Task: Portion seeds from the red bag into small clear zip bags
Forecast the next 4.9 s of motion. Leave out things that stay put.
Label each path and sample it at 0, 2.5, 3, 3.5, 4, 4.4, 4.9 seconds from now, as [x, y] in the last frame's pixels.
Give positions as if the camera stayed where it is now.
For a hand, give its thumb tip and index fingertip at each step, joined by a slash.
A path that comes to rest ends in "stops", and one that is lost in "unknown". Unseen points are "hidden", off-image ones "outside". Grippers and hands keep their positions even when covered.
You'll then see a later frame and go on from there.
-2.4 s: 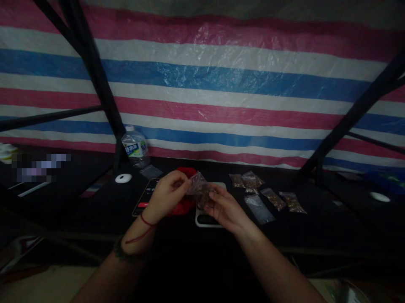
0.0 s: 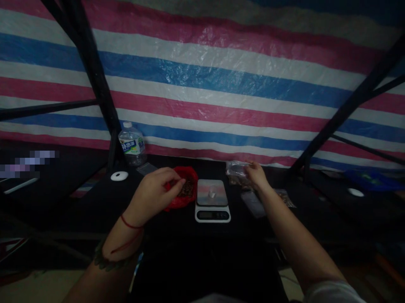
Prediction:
small clear zip bag of seeds: [233, 180] hidden [221, 199] [232, 220] [228, 210] [214, 201] [189, 178]
left hand: [183, 180]/[180, 186] [220, 193]/[220, 188] [216, 193]/[212, 202] [233, 219]/[231, 228] [215, 208]/[213, 218] [206, 194]/[203, 206] [171, 186]/[171, 190]

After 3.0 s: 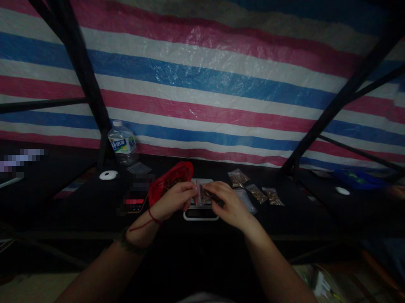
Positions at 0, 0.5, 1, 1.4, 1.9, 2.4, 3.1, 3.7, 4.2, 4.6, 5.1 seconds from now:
small clear zip bag of seeds: [204, 195] [210, 216] [208, 208] [197, 198] [180, 175] [178, 172] [176, 170] [199, 191] [244, 192] [236, 198] hidden
stack of empty clear zip bags: [246, 200] [246, 200] [246, 200] [246, 200] [246, 200] [246, 200] [246, 200] [246, 200] [246, 200] [246, 200] [243, 211]
left hand: [201, 190]/[197, 199] [215, 215]/[213, 224] [200, 205]/[197, 215] [189, 191]/[185, 203] [159, 184]/[159, 188] [157, 182]/[160, 184] [166, 175]/[162, 165] [188, 193]/[189, 175] [199, 204]/[204, 188] [206, 214]/[212, 210] [241, 218]/[238, 191]
right hand: [216, 202]/[201, 188] [206, 221]/[217, 227] [214, 203]/[223, 215] [208, 199]/[204, 188] [185, 172]/[184, 165] [177, 167]/[172, 166] [182, 165]/[180, 162] [210, 188]/[210, 181] [247, 185]/[251, 176] [239, 197]/[243, 194] [240, 205]/[239, 197]

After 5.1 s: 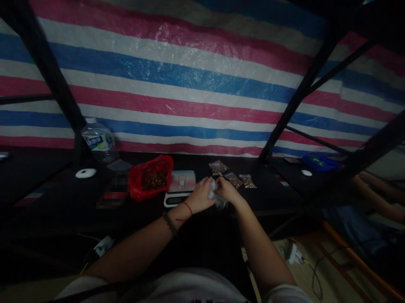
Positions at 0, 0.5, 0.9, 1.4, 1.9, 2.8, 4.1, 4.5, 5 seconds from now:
small clear zip bag of seeds: [218, 167] [218, 167] [218, 167] [218, 167] [218, 167] [218, 167] [211, 167] [181, 182] [183, 201]
stack of empty clear zip bags: [217, 194] [223, 195] [218, 185] [215, 187] [215, 190] [224, 186] [219, 189] stops
left hand: [215, 201]/[214, 179] [215, 191]/[213, 176] [215, 192]/[208, 175] [211, 193]/[207, 171] [208, 191]/[207, 179] [218, 188]/[217, 187] [171, 192]/[178, 187] [170, 185]/[172, 191] [179, 197]/[176, 206]
right hand: [217, 191]/[216, 184] [225, 196]/[222, 184] [222, 192]/[217, 180] [223, 189]/[219, 179] [218, 190]/[216, 179] [226, 189]/[225, 184] [210, 170]/[211, 166] [191, 184]/[181, 174] [194, 198]/[183, 195]

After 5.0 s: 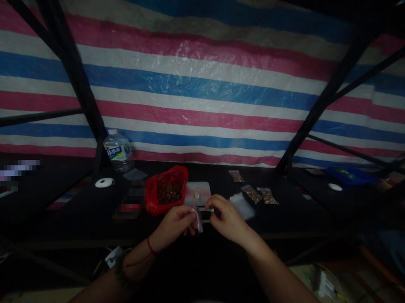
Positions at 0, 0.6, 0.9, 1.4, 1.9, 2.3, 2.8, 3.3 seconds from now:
small clear zip bag of seeds: [201, 217] [201, 227] [195, 223] [185, 201] [175, 179] [169, 180] [167, 180] [172, 183]
red plastic bag of seeds: [167, 189] [167, 189] [167, 189] [167, 189] [163, 193] [157, 196] [166, 184] [166, 184]
left hand: [199, 215]/[195, 224] [201, 224]/[197, 233] [191, 216]/[187, 227] [171, 196]/[171, 204] [150, 182]/[153, 186] [150, 183]/[153, 187] [156, 185]/[155, 175] [160, 187]/[159, 179]
right hand: [214, 215]/[203, 211] [203, 224]/[207, 233] [200, 218]/[208, 225] [198, 205]/[195, 195] [177, 174]/[172, 174] [175, 173]/[170, 172] [175, 174]/[172, 172] [182, 177]/[184, 174]

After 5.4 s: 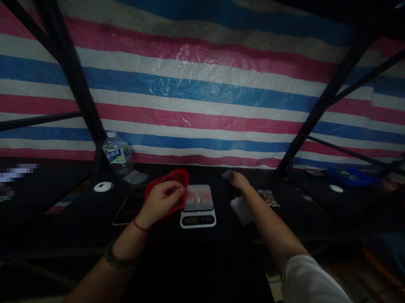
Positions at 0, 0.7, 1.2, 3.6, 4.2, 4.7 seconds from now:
small clear zip bag of seeds: [228, 176] [204, 208] [204, 212] [166, 188] [187, 192] [242, 190]
red plastic bag of seeds: [167, 187] [167, 187] [167, 187] [164, 197] stops
left hand: [182, 189]/[183, 193] [198, 206]/[196, 213] [206, 214]/[200, 221] [149, 193]/[154, 189] [178, 192]/[177, 183] [230, 195]/[231, 187]
right hand: [232, 182]/[231, 174] [216, 213]/[202, 197] [199, 224]/[206, 227] [172, 181]/[168, 179] [199, 184]/[196, 183] [248, 198]/[249, 195]

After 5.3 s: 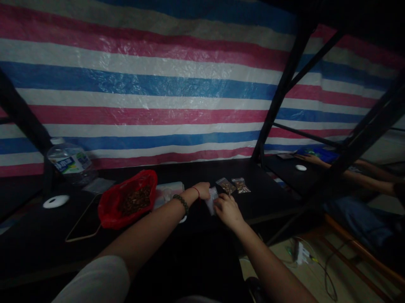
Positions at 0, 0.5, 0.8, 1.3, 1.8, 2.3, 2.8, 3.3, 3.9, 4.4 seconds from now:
stack of empty clear zip bags: [213, 204] [219, 195] [219, 193] [221, 193] [220, 195] [219, 198] [220, 198] [222, 201] [214, 193] [208, 195]
left hand: [210, 200]/[211, 194] [214, 195]/[216, 189] [213, 195]/[214, 179] [217, 199]/[213, 181] [212, 196]/[213, 182] [210, 189]/[210, 183] [213, 195]/[213, 184] [216, 200]/[220, 189] [210, 187]/[209, 184] [209, 185]/[208, 179]
right hand: [216, 206]/[214, 204] [223, 199]/[222, 193] [228, 198]/[224, 192] [222, 199]/[225, 185] [223, 201]/[225, 189] [224, 202]/[222, 196] [224, 201]/[222, 195] [224, 202]/[222, 197] [220, 195]/[220, 189] [222, 188]/[224, 184]

